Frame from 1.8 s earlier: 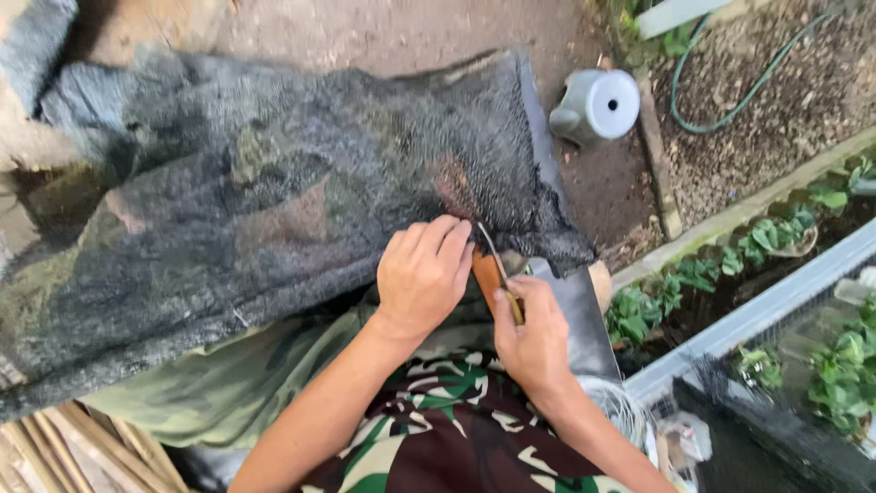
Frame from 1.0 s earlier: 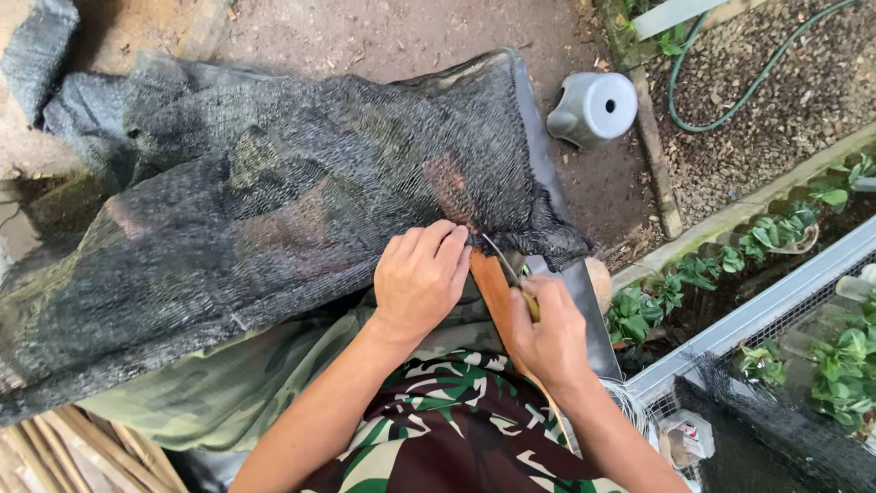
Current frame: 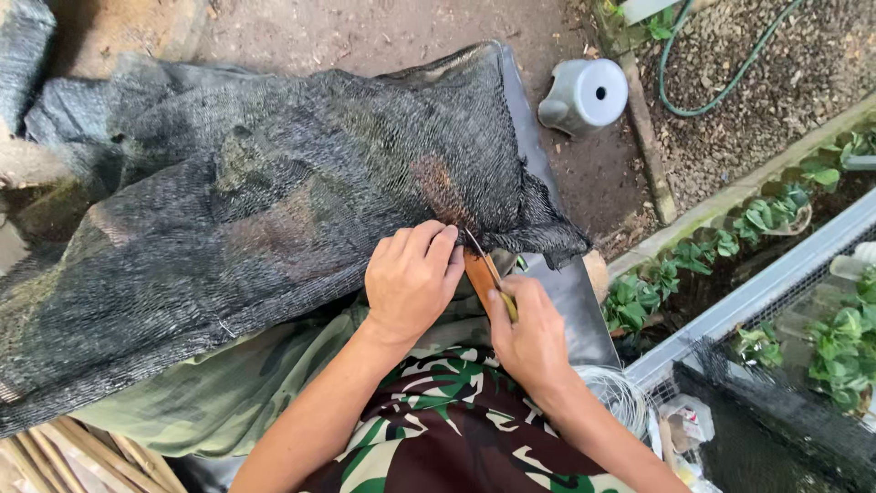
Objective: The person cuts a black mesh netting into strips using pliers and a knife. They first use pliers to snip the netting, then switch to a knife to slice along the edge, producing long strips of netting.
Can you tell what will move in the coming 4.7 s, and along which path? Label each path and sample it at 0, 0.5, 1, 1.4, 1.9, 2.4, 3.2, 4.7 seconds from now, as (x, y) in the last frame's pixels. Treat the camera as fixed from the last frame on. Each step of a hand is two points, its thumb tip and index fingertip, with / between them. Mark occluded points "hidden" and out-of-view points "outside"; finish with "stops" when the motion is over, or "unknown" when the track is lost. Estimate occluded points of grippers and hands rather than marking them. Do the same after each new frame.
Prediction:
yellow-handled knife: (498, 285) (525, 316) (526, 233) (520, 311) (497, 287) (490, 278) (492, 272) (552, 264)
black mesh netting attached to a stick: (285, 203) (289, 199) (288, 191) (304, 193) (298, 202) (303, 209) stops
left hand: (459, 246)/(452, 225) (458, 246)/(452, 224) (465, 255)/(458, 222) (467, 254)/(459, 225) (469, 257)/(459, 214) (470, 267)/(471, 228) (456, 275)/(494, 215) (464, 292)/(482, 233)
right hand: (493, 295)/(506, 289) (514, 314)/(524, 304) (507, 233)/(522, 218) (515, 319)/(531, 289) (484, 285)/(497, 279) (469, 267)/(487, 266) (468, 265)/(486, 268) (515, 273)/(539, 237)

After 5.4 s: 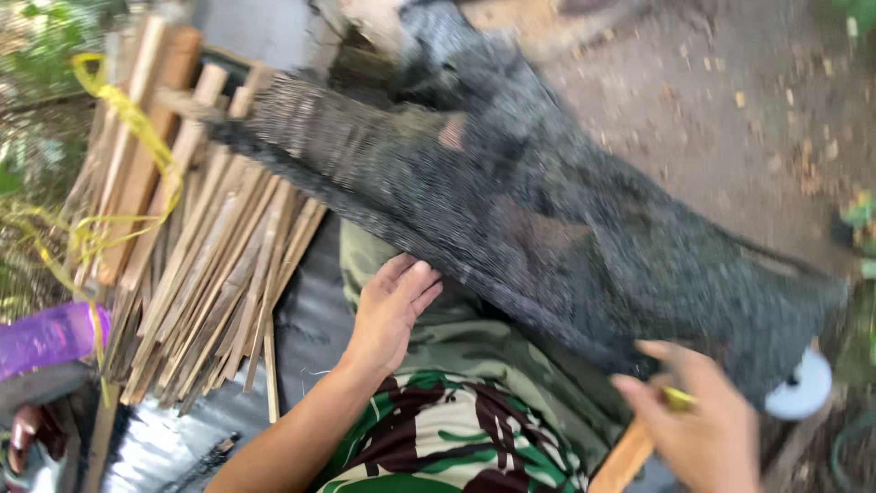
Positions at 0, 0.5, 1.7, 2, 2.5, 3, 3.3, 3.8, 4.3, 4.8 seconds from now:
yellow-handled knife: (675, 393) (641, 413) (344, 261) (306, 242) (292, 250) (276, 235) (264, 236) (257, 229) (253, 225) hidden
black mesh netting attached to a stick: (534, 233) (509, 234) (427, 216) (420, 211) (434, 208) (436, 216) (432, 215) (432, 217) (430, 218) (423, 211)
left hand: (419, 265)/(428, 252) (393, 244)/(392, 241) (228, 229)/(242, 216) (222, 224)/(232, 218) (254, 199)/(250, 191) (247, 191)/(242, 181) (247, 188)/(242, 178) (248, 186)/(242, 176) (244, 183)/(238, 175) (243, 185)/(237, 189)
right hand: (628, 386)/(656, 361) (573, 367)/(588, 322) (352, 271)/(343, 256) (324, 260)/(311, 236) (319, 264)/(298, 243) (307, 248)/(272, 223) (297, 251)/(269, 234) (285, 253)/(256, 230) (273, 244)/(251, 226) (264, 244)/(242, 229)

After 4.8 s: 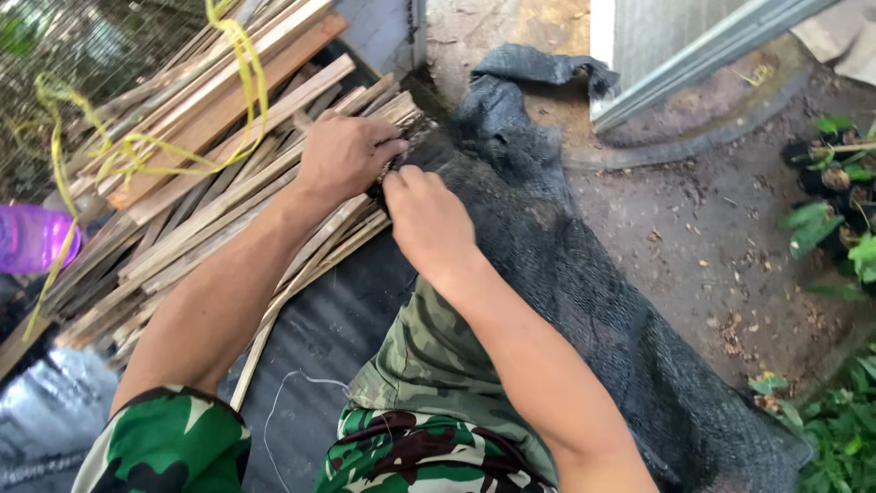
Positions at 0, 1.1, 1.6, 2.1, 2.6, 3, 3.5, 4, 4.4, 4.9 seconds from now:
yellow-handled knife: hidden (408, 188) (402, 177) (452, 223) (477, 259) (473, 268) (457, 268) (462, 265) (460, 268) (444, 256)
black mesh netting attached to a stick: (568, 271) (583, 282) (580, 280) (581, 285) (591, 289) (583, 283) (575, 288) (580, 287) stops
left hand: (405, 150)/(392, 148) (402, 137)/(391, 130) (403, 134)/(392, 127) (398, 141)/(389, 136) (334, 191)/(327, 189) (380, 218)/(379, 207) (378, 218)/(383, 211) (400, 197)/(367, 208) (412, 207)/(401, 204) (413, 202)/(400, 199)
right hand: (404, 213)/(395, 189) (424, 220)/(413, 190) (412, 199)/(400, 180) (461, 245)/(454, 222) (487, 270)/(488, 253) (483, 286)/(484, 265) (465, 283)/(462, 260) (469, 283)/(466, 260) (471, 286)/(467, 262) (454, 284)/(449, 253)

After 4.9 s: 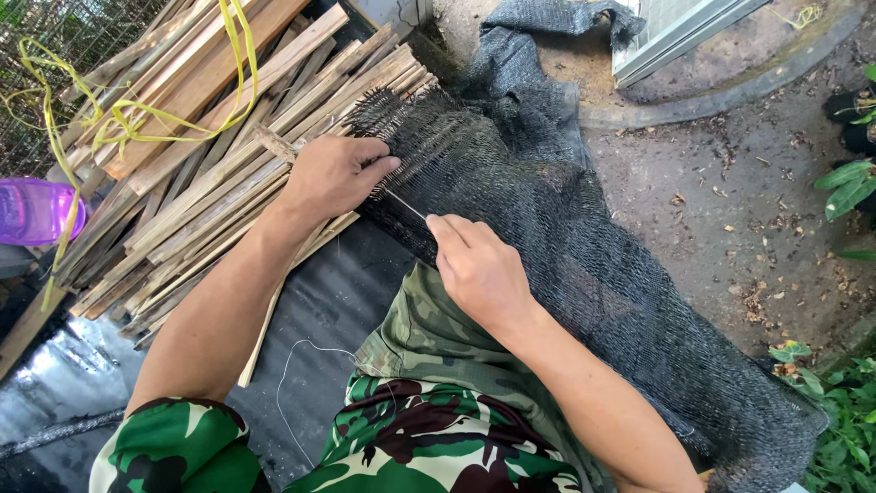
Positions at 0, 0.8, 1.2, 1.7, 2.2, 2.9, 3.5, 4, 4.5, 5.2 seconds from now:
yellow-handled knife: (428, 220) (404, 202) (433, 227) (471, 249) (507, 251) (511, 256) (468, 242) (439, 221) (473, 236) (550, 295)
black mesh netting attached to a stick: (575, 257) (571, 252) (570, 255) (573, 249) (572, 243) (566, 240) (567, 246) (572, 239) (579, 244) (591, 257)
left hand: (397, 163)/(384, 161) (404, 161)/(382, 167) (399, 161)/(382, 160) (396, 154)/(382, 151) (437, 204)/(399, 200) (441, 190)/(409, 195) (444, 186)/(408, 192) (447, 191)/(420, 195) (444, 192)/(425, 194) (468, 228)/(428, 211)
right hand: (440, 250)/(432, 217) (424, 242)/(413, 202) (443, 258)/(433, 223) (488, 284)/(481, 255) (514, 270)/(520, 253) (521, 275)/(518, 249) (479, 274)/(473, 241) (459, 261)/(453, 226) (479, 276)/(474, 236) (556, 314)/(565, 294)

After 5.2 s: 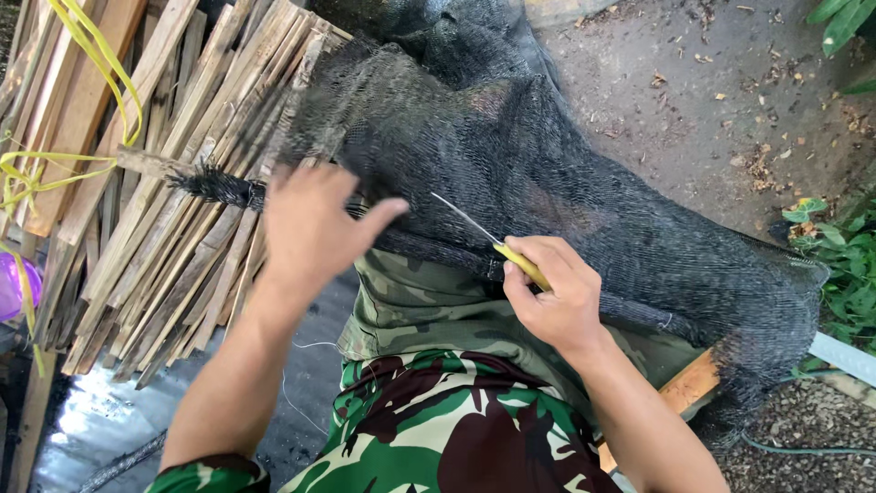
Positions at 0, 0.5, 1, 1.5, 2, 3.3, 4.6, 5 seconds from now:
yellow-handled knife: (498, 245) (484, 260) (484, 262) (473, 252) (488, 260) (566, 277) (635, 462) outside
black mesh netting attached to a stick: (527, 192) (523, 197) (524, 195) (518, 193) (520, 191) (519, 185) (578, 223) (557, 236)
orange-brown wooden slat: (682, 390) (682, 390) (682, 390) (682, 390) (682, 390) (682, 390) (626, 445) (599, 487)
left hand: (394, 201)/(347, 198) (417, 190)/(395, 192) (423, 206)/(398, 218) (423, 204)/(403, 221) (418, 199)/(396, 214) (423, 287)/(423, 278) (421, 201)/(422, 174) (406, 209)/(403, 172)
right hand: (512, 262)/(512, 240) (504, 281)/(493, 254) (501, 282)/(489, 259) (489, 279)/(479, 249) (506, 292)/(499, 259) (558, 305)/(574, 279) (607, 447)/(620, 466) outside

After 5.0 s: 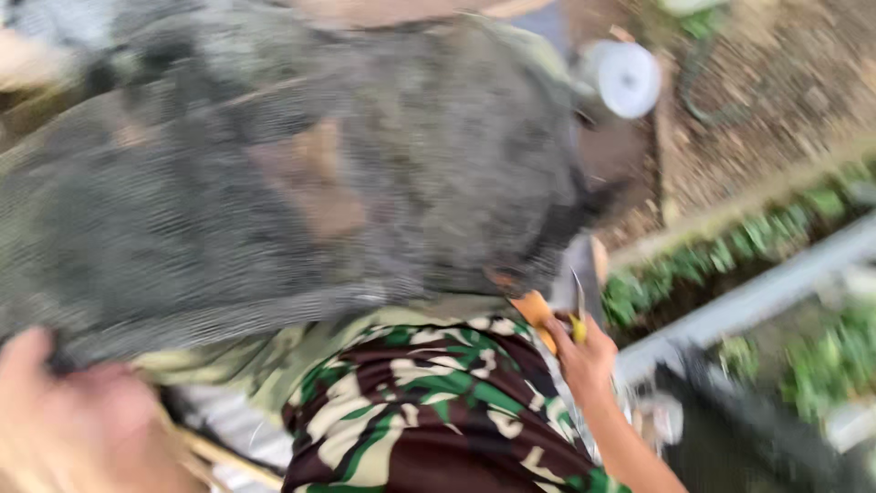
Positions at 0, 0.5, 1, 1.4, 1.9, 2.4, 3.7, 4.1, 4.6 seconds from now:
yellow-handled knife: (578, 318) (574, 283) (580, 306) (592, 288) hidden hidden (122, 422) (80, 454) (83, 457)
black mesh netting attached to a stick: (287, 178) (223, 224) (261, 214) (239, 216) (228, 228) (203, 240) (125, 263) (125, 265) (109, 273)
orange-brown wooden slat: (539, 315) (535, 294) (550, 318) (556, 313) (541, 323) hidden hidden hidden hidden
left hand: (73, 336)/(39, 305) (44, 400)/outside (8, 383)/outside (44, 391)/outside (69, 397)/(45, 368) (93, 403)/(57, 383) (116, 441)/(95, 433) (116, 441)/(99, 440) (117, 450)/(88, 454)
right hand: (549, 324)/(555, 320) (562, 300)/(570, 299) (574, 315)/(569, 318) (579, 287)/(571, 294) (570, 257)/(559, 266) (529, 271)/(532, 271) (156, 418)/(113, 415) (110, 450)/(74, 447) (119, 456)/(119, 441)

